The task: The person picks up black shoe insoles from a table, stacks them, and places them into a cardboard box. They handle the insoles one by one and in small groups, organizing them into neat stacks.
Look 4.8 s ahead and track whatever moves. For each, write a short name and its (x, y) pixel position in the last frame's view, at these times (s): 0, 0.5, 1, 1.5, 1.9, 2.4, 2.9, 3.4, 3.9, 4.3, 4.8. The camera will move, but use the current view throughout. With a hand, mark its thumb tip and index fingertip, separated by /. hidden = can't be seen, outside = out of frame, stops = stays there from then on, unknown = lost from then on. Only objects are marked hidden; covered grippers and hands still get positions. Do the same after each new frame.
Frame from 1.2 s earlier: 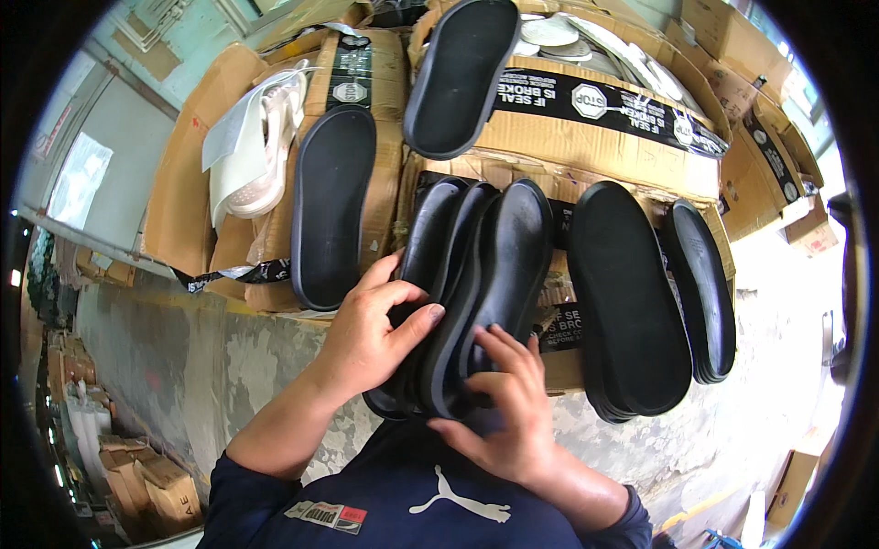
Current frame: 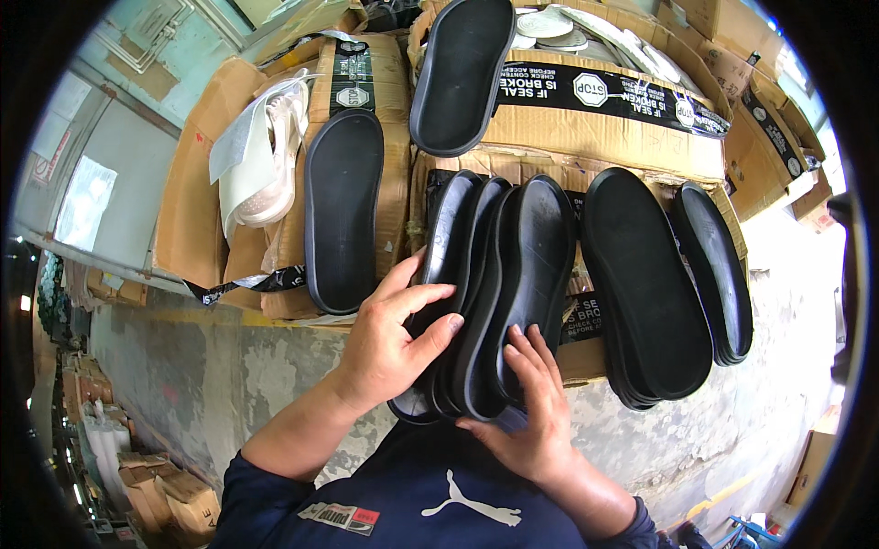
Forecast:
stack of black shoe soles: (456, 288) (468, 296) (491, 285) (450, 227) (524, 276) (532, 298) stops
pair of black shoe soles: (525, 288) (584, 300) (525, 273) hidden hidden hidden hidden hidden hidden hidden hidden
black smartphone: hidden hidden hidden hidden hidden hidden hidden outside (749, 542) (773, 502) (764, 529)
left hand: (459, 321)/(448, 291) (424, 316)/(428, 274) (498, 297)/(437, 213) (426, 334)/(423, 231) (492, 283)/(496, 229) (550, 535)/(585, 533) (614, 537)/(623, 531) (628, 427)/(625, 414) (722, 417)/(720, 409) (708, 403)/(704, 394) (738, 437)/(735, 430)
right hand: (463, 421)/(510, 346) (577, 428)/(614, 363) (480, 436)/(491, 384) (469, 435)/(578, 287) (566, 454)/(567, 443) (512, 505)/(516, 500) (552, 539)/(555, 534) outside unknown

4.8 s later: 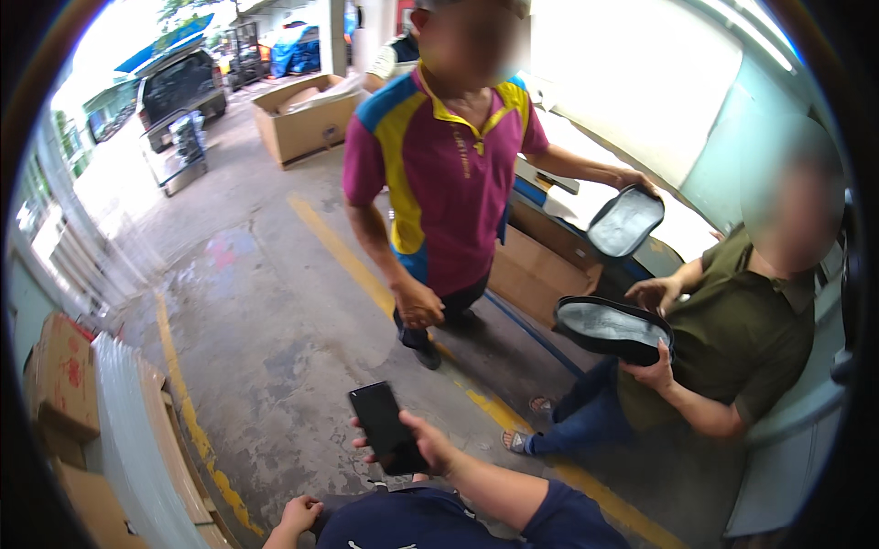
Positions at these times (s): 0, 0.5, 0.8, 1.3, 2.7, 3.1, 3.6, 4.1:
black smartphone: (387, 428) (456, 516) outside outside hidden hidden hidden hidden
single black shoe sole: (625, 222) (625, 222) (625, 222) (592, 525) outside outside hidden outside
left hand: (321, 507)/(316, 506) (380, 382)/(382, 390) (509, 296)/(529, 323) (570, 485)/(570, 482) outside outside outside outside
right hand: (399, 410)/(362, 408) (490, 528)/(474, 490) outside outside unknown

